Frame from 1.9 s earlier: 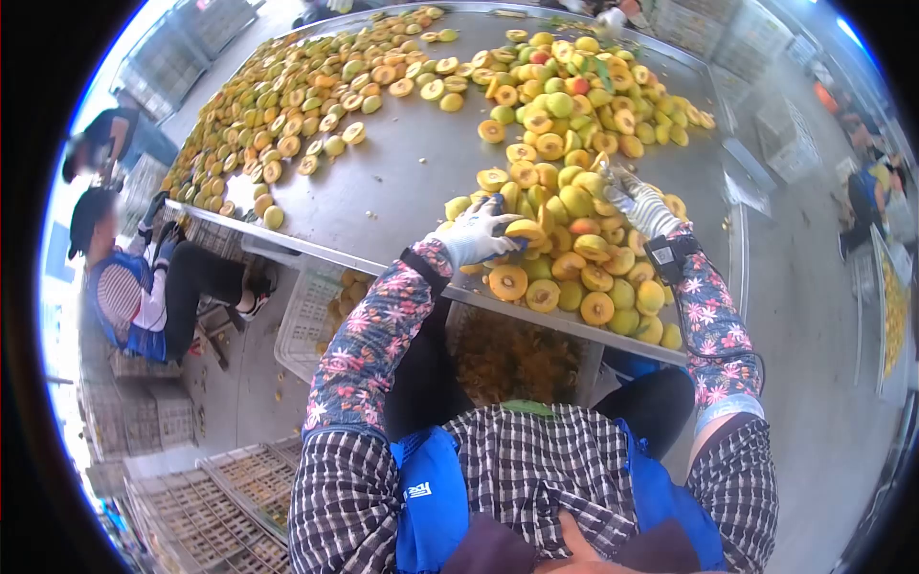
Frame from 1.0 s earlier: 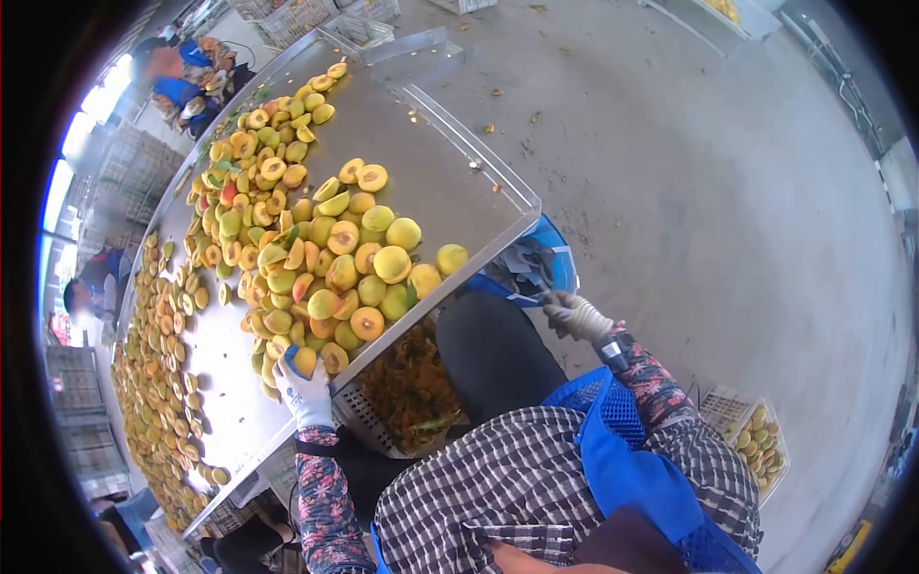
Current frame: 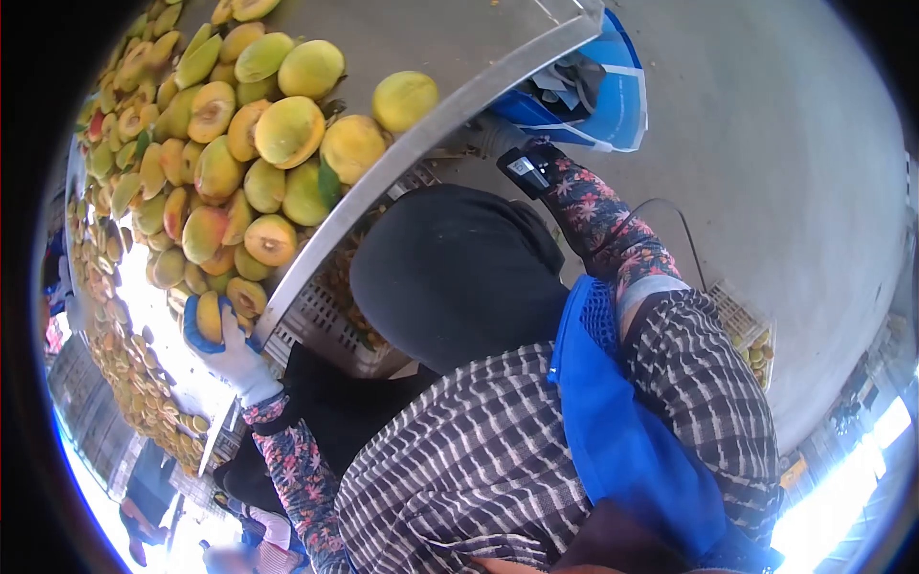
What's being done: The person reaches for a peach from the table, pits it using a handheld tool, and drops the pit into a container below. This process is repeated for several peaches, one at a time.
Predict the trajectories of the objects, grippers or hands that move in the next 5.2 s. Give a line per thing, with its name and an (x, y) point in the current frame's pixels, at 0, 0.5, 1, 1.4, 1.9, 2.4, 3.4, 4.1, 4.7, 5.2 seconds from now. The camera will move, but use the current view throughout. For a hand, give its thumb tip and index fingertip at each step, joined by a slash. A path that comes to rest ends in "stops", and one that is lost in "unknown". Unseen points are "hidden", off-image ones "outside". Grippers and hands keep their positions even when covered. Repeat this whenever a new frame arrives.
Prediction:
wooden-handled pitting tool: hidden hidden hidden hidden hidden (562, 249) (293, 437) (277, 354) (291, 363) (291, 369)
yellow peach half: (210, 316) (216, 313) (212, 316) (208, 317) (213, 316) (209, 362) (251, 369) (244, 402) (254, 364) (258, 373)
left hand: (223, 306)/(198, 300) (226, 300)/(203, 296) (225, 307)/(202, 300) (222, 309)/(199, 301) (221, 308)/(196, 312) (179, 392)/(175, 332) (224, 386)/(224, 344) (243, 409)/(209, 375) (227, 382)/(226, 333) (219, 396)/(240, 337)
right hand: (450, 130)/(451, 113) (438, 125)/(439, 105) (408, 119)/(408, 103) (458, 164)/(442, 155) (522, 182)/(498, 150) (567, 317)/(520, 180) (327, 429)/(305, 460) (308, 362)/(251, 345) (310, 380)/(302, 356) (301, 395)/(310, 369)

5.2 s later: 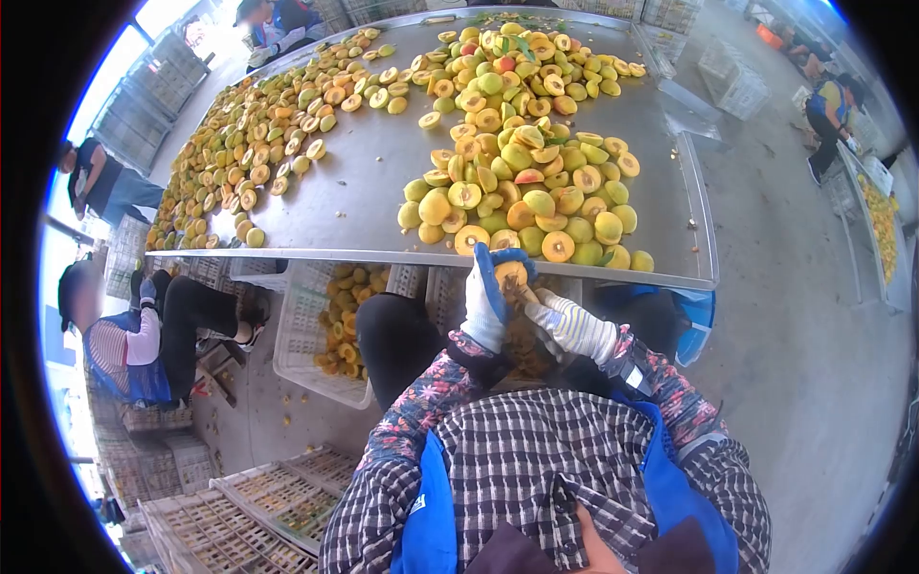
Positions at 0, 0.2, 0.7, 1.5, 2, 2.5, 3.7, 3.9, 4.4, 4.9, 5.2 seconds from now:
wooden-handled pitting tool: (530, 298) (527, 299) (523, 314) (552, 324) (555, 336) (544, 269) (534, 296) (532, 298) (531, 299) (542, 319) (542, 322)
yellow peach half: (471, 240) (471, 240) (471, 240) (471, 240) (479, 236) (508, 253) (524, 273) (523, 272) (531, 276) (537, 288) (535, 292)
left hand: (477, 250)/(521, 257) (472, 243)/(523, 261) (497, 237)/(533, 278) (390, 232)/(388, 234) (491, 244)/(469, 219) (483, 226)/(506, 223) (515, 237)/(535, 255) (503, 230)/(530, 249) (516, 234)/(541, 258) (533, 246)/(548, 271) (533, 250)/(549, 279)
right hand: (526, 311)/(521, 313) (527, 314)/(536, 296) (519, 319)/(518, 317) (554, 336)/(555, 317) (550, 344)/(549, 320) (542, 289)/(550, 265) (529, 308)/(523, 301) (530, 309)/(533, 290) (537, 293)/(532, 319) (543, 302)/(536, 330) (543, 308)/(533, 332)

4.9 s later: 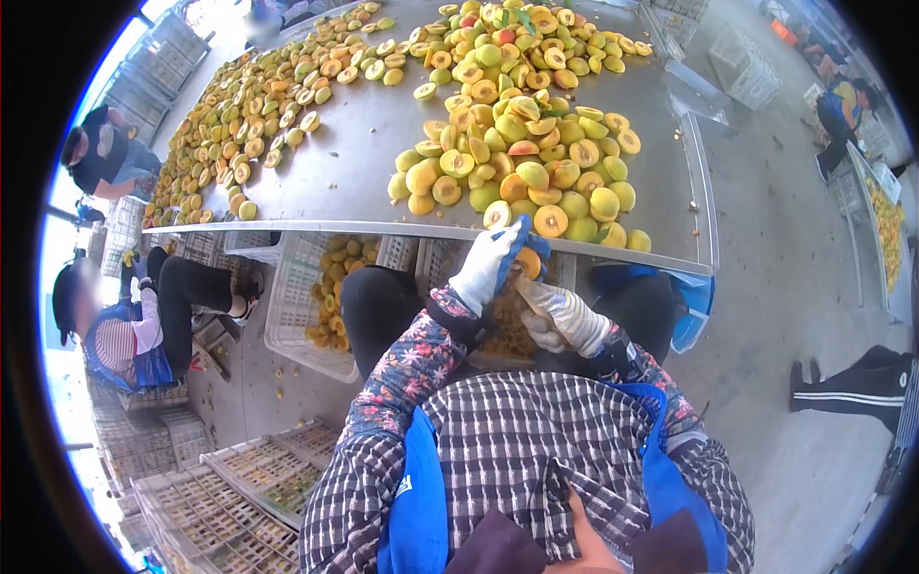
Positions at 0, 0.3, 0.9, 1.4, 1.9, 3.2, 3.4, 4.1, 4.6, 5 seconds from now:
wooden-handled pitting tool: (528, 294) (528, 297) (534, 295) (533, 291) (533, 292) (534, 266) (533, 268) (530, 270) (521, 267) (523, 277)
yellow-green peach half: (497, 215) (497, 215) (497, 215) (507, 211) (493, 199) (508, 249) (510, 252) stops
left hand: (522, 217)/(538, 245) (522, 222)/(539, 253) (383, 206)/(375, 206) (515, 226)/(497, 200) (497, 201)/(492, 194) (484, 228)/(506, 221) (487, 231)/(515, 221) (503, 230)/(520, 233) (497, 218)/(518, 238) (509, 216)/(524, 247)
right hand: (530, 277)/(522, 306) (530, 283)/(519, 308) (536, 311)/(539, 296) (560, 306)/(541, 288) (537, 315)/(523, 280) (533, 283)/(540, 262) (531, 283)/(539, 262) (527, 285)/(528, 259) (517, 291)/(514, 266) (521, 294)/(505, 267)

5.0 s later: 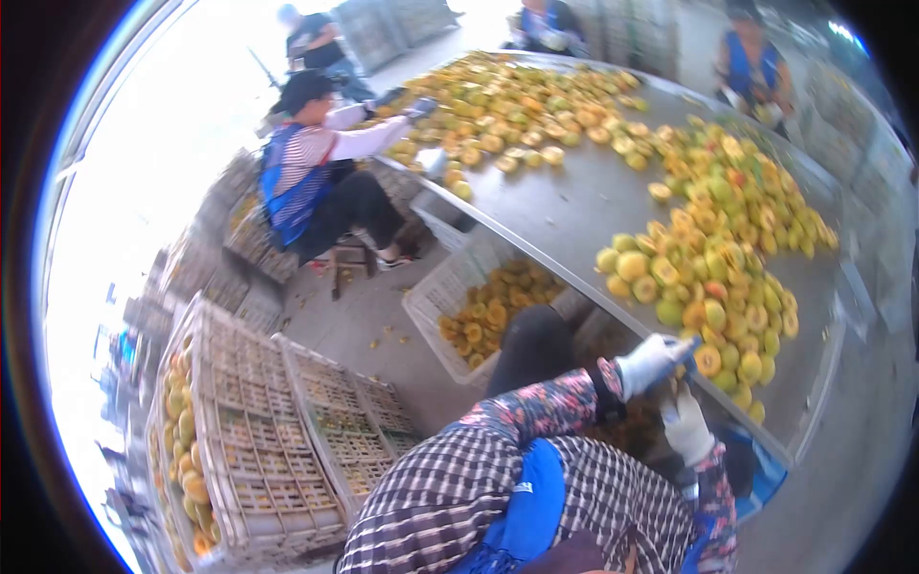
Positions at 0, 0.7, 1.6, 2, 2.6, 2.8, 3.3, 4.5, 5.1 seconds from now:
wooden-handled pitting tool: (673, 390) (675, 405) (667, 416) (680, 400) (699, 371) (692, 375) (680, 385) (680, 387) (683, 401)
orange-yellow peach half: hidden hidden (699, 316) (665, 308) (685, 350) (683, 356) (674, 369) (680, 365) (674, 356)
left hand: (693, 338)/(687, 368) (680, 323)/(683, 349) (700, 329)/(697, 302) (673, 300)/(680, 293) (688, 358)/(696, 336) (683, 365)/(698, 344) (689, 353)/(688, 354) (683, 327)/(692, 359) (674, 322)/(692, 347)
right hand: (664, 402)/(665, 376) (682, 399)/(661, 417) (656, 428)/(666, 409) (670, 409)/(684, 387) (688, 378)/(704, 368) (683, 382)/(697, 373) (673, 399)/(685, 389) (677, 385)/(667, 385) (697, 393)/(671, 410)

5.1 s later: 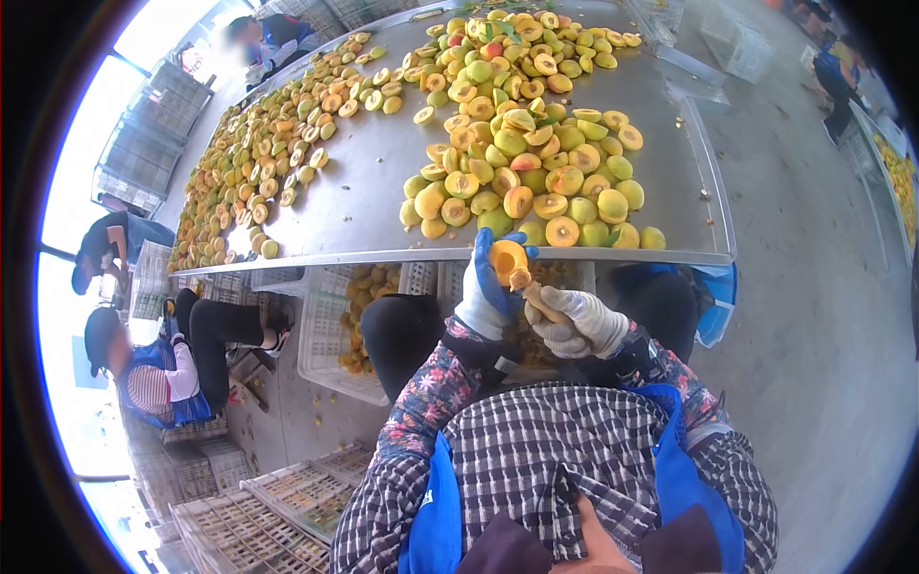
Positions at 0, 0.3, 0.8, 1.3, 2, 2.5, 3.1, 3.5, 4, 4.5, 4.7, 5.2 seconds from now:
wooden-handled pitting tool: (538, 301) (550, 315) (553, 315) (556, 257) (545, 267) (545, 273) (531, 281) (530, 295) stops
orange-yellow peach half: (507, 261) (393, 261) hidden hidden hidden hidden hidden hidden hidden hidden hidden hidden
orange-yellow peach half: (517, 202) (517, 202) (520, 199) (511, 234) (526, 257) (524, 263) (521, 257) (524, 272) (527, 272) stops
left hand: (480, 233)/(521, 239) (374, 240)/(388, 240) (527, 198)/(508, 180) (512, 234)/(513, 206) (515, 240)/(524, 233) (528, 257)/(514, 240) (494, 234)/(515, 239) (506, 232)/(528, 254) (515, 224)/(533, 256) stops
right hand: (547, 285)/(535, 318) (549, 327)/(549, 311) (554, 331)/(551, 310) (558, 272)/(555, 262) (540, 293)/(549, 270) (547, 295)/(549, 268) (528, 291)/(533, 273) (534, 305)/(527, 279) (532, 302)/(537, 285) (529, 309)/(532, 293) (535, 290)/(522, 309) (536, 296)/(523, 326)

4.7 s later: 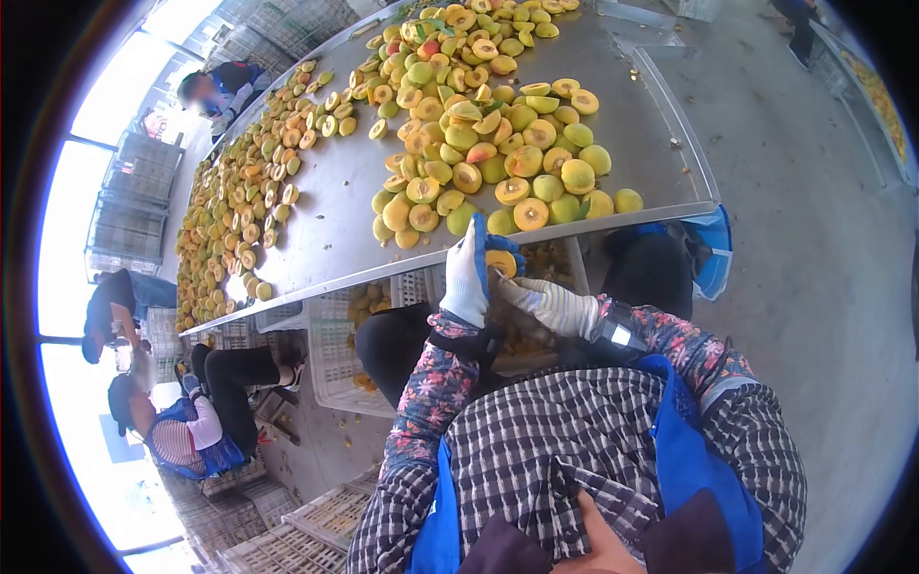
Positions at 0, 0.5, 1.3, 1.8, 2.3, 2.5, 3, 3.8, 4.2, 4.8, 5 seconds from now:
wooden-handled pitting tool: (508, 286) (505, 291) (534, 311) (538, 301) (513, 255) (504, 255) (505, 271) (503, 271) (505, 269) stops
yellow-green peach half: (513, 191) (513, 191) (513, 191) (509, 186) (463, 240) (479, 244) (488, 251) stops
left hand: (474, 217)/(504, 243) (471, 221)/(500, 245) (374, 237)/(373, 240) (513, 186)/(489, 178) (428, 222)/(455, 213) (444, 227)/(469, 221) (457, 229)/(481, 230) (457, 228)/(488, 227) (454, 236)/(480, 231) (449, 237)/(493, 228) (448, 235)/(490, 226)
right hand: (504, 282)/(499, 303) (504, 289)/(501, 320) (532, 322)/(544, 312) (535, 315)/(544, 302) (512, 272)/(509, 262) (503, 271)/(514, 250) (506, 285)/(513, 259) (501, 279)/(501, 270) (503, 289)/(507, 270) (514, 270)/(499, 261) (515, 265)/(502, 276)

